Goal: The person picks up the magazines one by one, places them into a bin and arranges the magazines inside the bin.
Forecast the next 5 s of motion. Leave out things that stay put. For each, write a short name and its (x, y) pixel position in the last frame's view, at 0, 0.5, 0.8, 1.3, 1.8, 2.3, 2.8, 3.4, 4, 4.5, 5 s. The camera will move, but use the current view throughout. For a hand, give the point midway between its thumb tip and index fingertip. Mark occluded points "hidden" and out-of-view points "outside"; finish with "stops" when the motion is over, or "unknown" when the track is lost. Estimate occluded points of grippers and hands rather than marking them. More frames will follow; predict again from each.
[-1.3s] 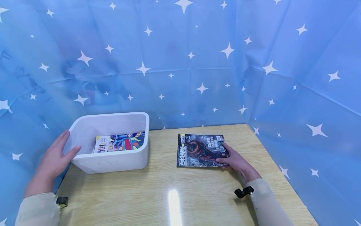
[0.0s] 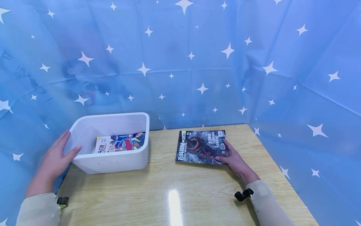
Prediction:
dark-covered magazine with a red creature illustration: (201, 147) (202, 145) (202, 142) (202, 139) (201, 137) (199, 134) (197, 131) (194, 126) (189, 121) (185, 117) (176, 115)
right hand: (224, 147) (225, 146) (226, 144) (226, 141) (226, 139) (224, 136) (223, 132) (221, 127) (217, 122) (211, 119) (203, 116)

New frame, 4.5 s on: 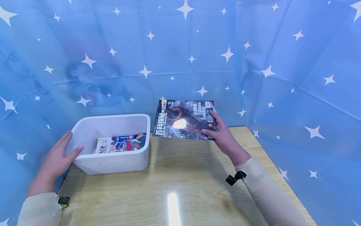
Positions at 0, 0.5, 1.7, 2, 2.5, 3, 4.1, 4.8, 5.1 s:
dark-covered magazine with a red creature illustration: (185, 119) (177, 116) (157, 114) (152, 113) (143, 115) (143, 115) (129, 120) (129, 126) (127, 127)
right hand: (211, 120) (203, 117) (183, 113) (178, 113) (170, 114) (169, 114) (155, 118) (151, 122) (149, 123)

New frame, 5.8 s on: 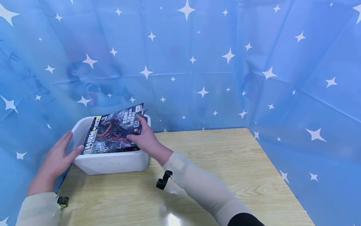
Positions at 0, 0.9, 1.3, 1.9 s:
right hand: (136, 124) (130, 125) (127, 127) unknown

